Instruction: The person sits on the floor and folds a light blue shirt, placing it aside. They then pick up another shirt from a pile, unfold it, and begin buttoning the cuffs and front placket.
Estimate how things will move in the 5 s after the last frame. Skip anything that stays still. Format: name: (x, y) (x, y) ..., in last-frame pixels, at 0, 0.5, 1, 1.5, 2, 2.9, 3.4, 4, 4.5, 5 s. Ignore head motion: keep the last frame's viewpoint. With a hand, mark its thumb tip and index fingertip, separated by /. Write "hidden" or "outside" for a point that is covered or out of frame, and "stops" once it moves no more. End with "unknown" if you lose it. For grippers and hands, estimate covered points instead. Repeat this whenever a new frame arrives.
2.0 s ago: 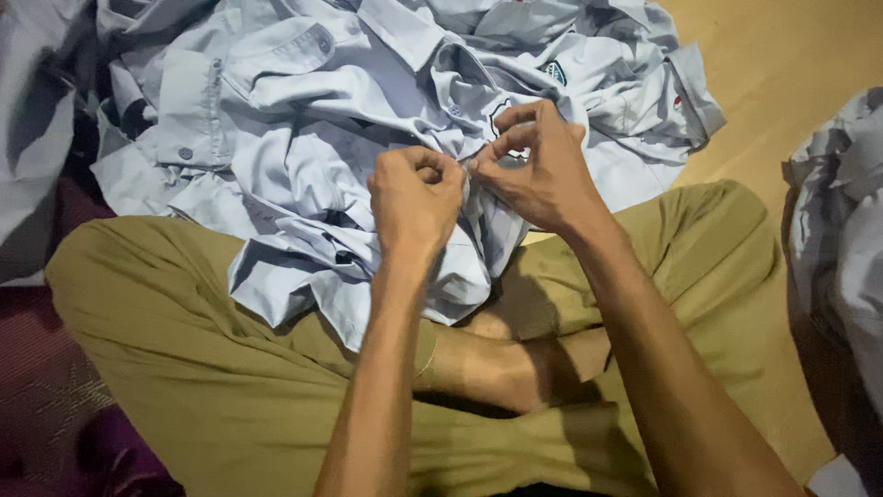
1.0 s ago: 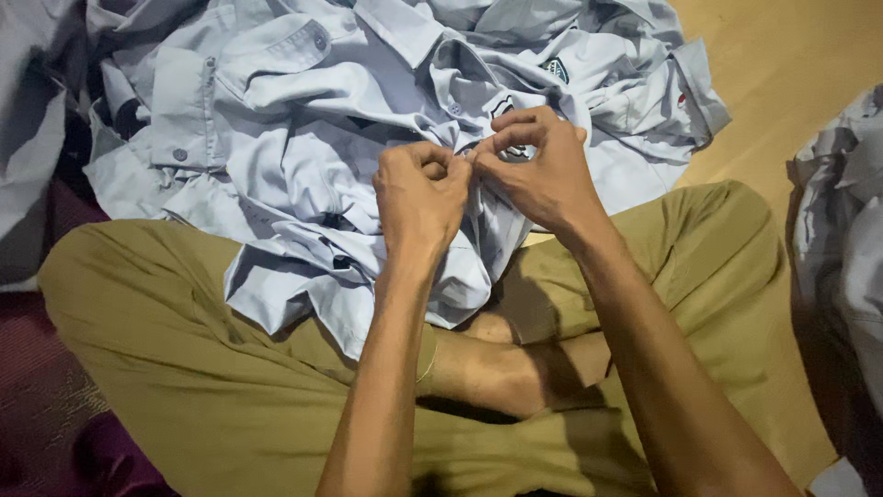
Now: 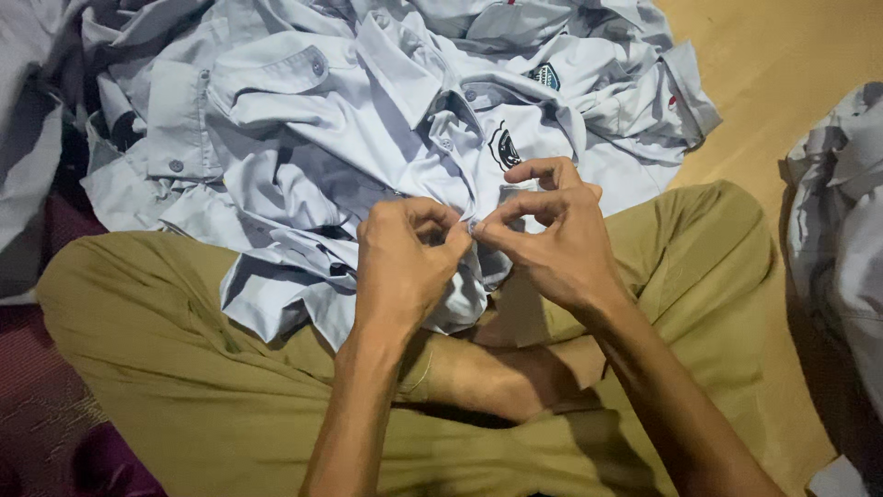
light blue shirt with black name tag: (399, 168) (400, 170) (400, 164) (399, 163) (398, 155) (398, 150) (396, 148) (399, 158) stops
left hand: (462, 228)/(461, 228) (460, 233)/(459, 236) (465, 213)/(466, 210) (462, 201)/(462, 198) (464, 133)/(463, 128) (444, 191)/(421, 166) (455, 180)/(444, 164) (469, 212)/(447, 193) (462, 207)/(452, 201) (465, 199)/(464, 198)
right hand: (478, 227)/(483, 227) (472, 232)/(483, 236) (480, 204)/(488, 205) (473, 199)/(479, 178) (464, 209)/(480, 198) (496, 152)/(495, 161) (484, 134)/(485, 140) (483, 192)/(489, 201) (463, 204)/(477, 214) (469, 197)/(476, 210)

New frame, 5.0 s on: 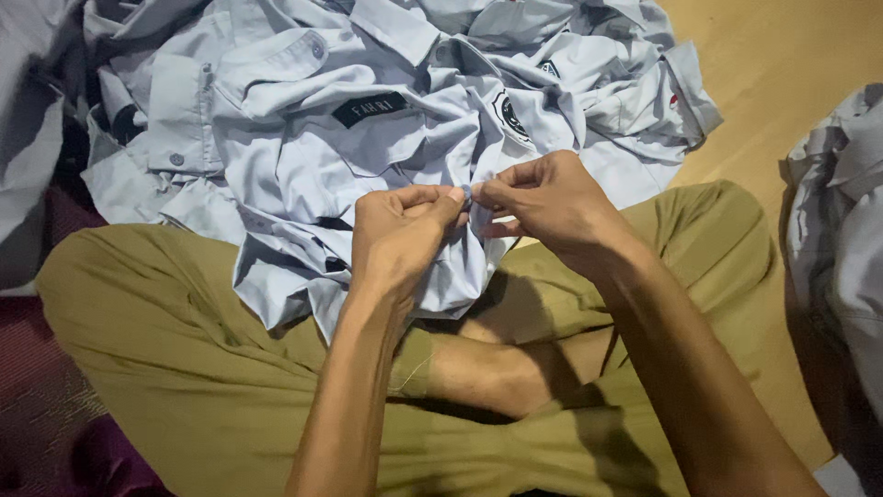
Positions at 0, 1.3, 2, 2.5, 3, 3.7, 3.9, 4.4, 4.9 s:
left hand: (466, 194)/(465, 194) (456, 199)/(460, 204) (458, 199)/(462, 203) (462, 199)/(467, 203) (463, 198)/(465, 201) (457, 203)/(462, 201) (457, 202)/(460, 203) (463, 188)/(463, 195) (447, 195)/(454, 201)
right hand: (470, 193)/(476, 206) (487, 202)/(476, 191) (479, 189)/(481, 207) (471, 189)/(478, 209) (473, 189)/(479, 207) (476, 202)/(473, 199) (466, 203)/(469, 204) stops

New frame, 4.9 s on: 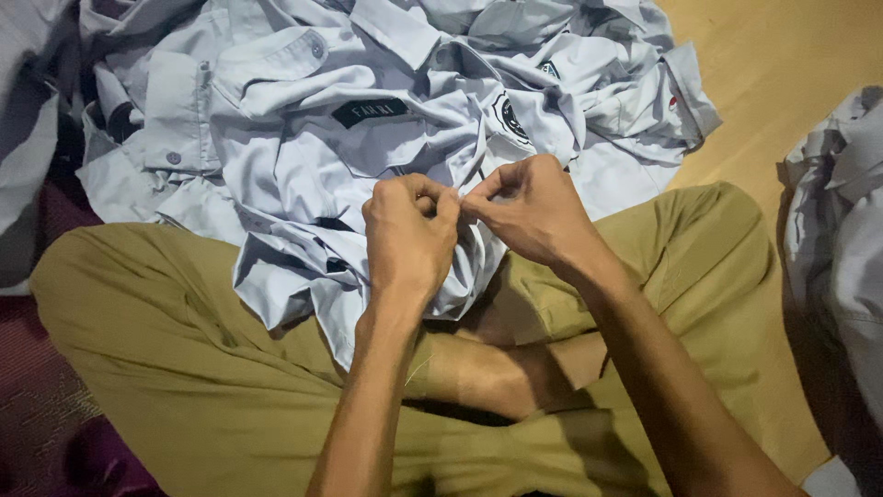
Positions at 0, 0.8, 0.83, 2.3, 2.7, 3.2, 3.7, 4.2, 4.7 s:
light blue shirt with black name tag: (402, 156) (402, 152) (402, 152) (406, 141) (406, 126) (412, 138) (427, 136) (424, 140) (428, 149)
left hand: (448, 195)/(455, 201) (456, 183)/(457, 192) (457, 184)/(458, 192) (453, 110)/(456, 110) outside (476, 65)/(476, 12) (413, 96)/(402, 92) (429, 125)/(424, 100) (384, 147)/(386, 135)
right hand: (463, 205)/(470, 208) (477, 185)/(483, 194) (477, 184)/(484, 193) (473, 132)/(478, 127) (491, 38)/(487, 1) (477, 75)/(479, 48) (538, 51)/(524, 44) (507, 157)/(513, 159) (572, 85)/(565, 93)

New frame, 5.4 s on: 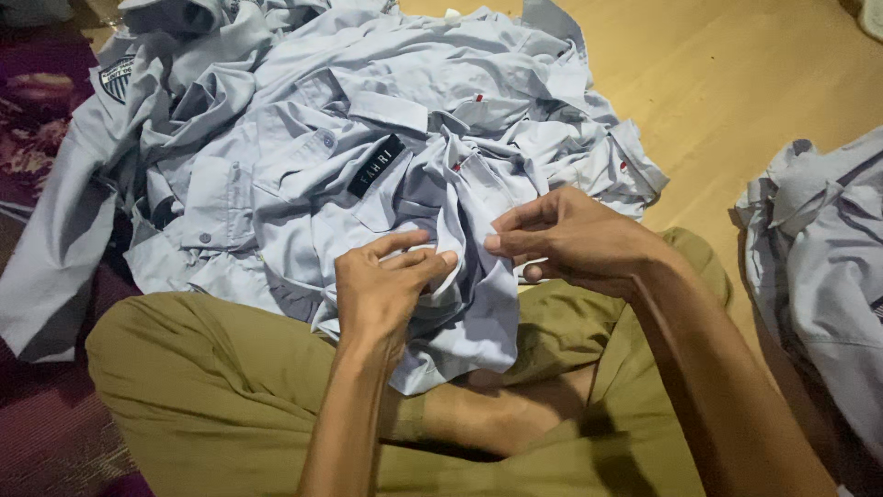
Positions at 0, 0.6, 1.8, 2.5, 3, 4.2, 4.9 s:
left hand: (449, 259)/(426, 236) (453, 244)/(435, 222) (455, 229)/(438, 211) (455, 234)/(439, 218) (452, 239)/(446, 223) (437, 232)/(447, 234) (447, 232)/(449, 236)
right hand: (489, 245)/(488, 248) (457, 232)/(469, 242) (463, 223)/(461, 235) (466, 230)/(476, 247) (468, 239)/(463, 240) (449, 248)/(454, 243) (459, 230)/(470, 232)

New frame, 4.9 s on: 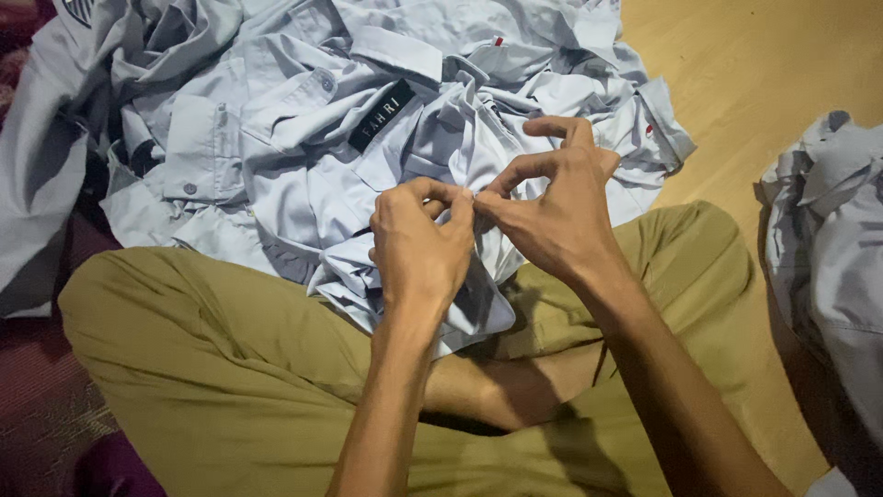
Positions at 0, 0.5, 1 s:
left hand: (462, 198)/(464, 202) (460, 192)/(461, 195) (464, 184)/(467, 181)
right hand: (477, 197)/(490, 199) (484, 184)/(491, 185) (489, 172)/(481, 171)

